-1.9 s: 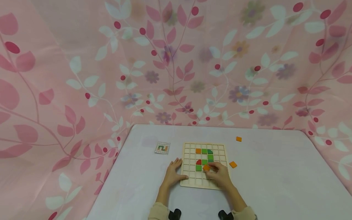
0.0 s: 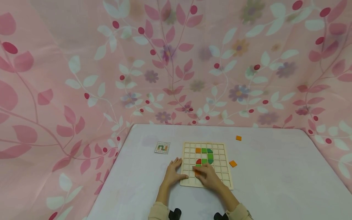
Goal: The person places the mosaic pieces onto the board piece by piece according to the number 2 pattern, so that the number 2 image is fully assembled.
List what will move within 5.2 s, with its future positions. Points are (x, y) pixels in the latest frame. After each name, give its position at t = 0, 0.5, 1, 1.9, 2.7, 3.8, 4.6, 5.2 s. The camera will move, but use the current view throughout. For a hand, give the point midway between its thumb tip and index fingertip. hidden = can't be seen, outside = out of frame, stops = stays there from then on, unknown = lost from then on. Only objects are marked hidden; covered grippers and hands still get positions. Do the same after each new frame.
orange square mosaic tile: (233, 164) (233, 164) (233, 164) (235, 164) (215, 169) (205, 174) stops
right hand: (194, 173) (198, 170) (235, 161) (235, 164) (215, 171) (204, 174) (204, 171) (238, 141)

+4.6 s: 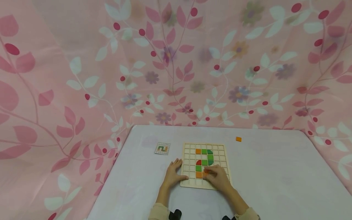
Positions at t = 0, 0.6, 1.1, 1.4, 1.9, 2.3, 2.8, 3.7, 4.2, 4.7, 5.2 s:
orange square mosaic tile: (239, 139) (238, 139) (239, 142) (240, 148) (243, 155) (242, 156) (242, 160) (216, 175) (212, 176) stops
right hand: (205, 172) (238, 142) (236, 143) (238, 150) (240, 158) (243, 157) (243, 161) (216, 177) (209, 177) (205, 176) (209, 176)

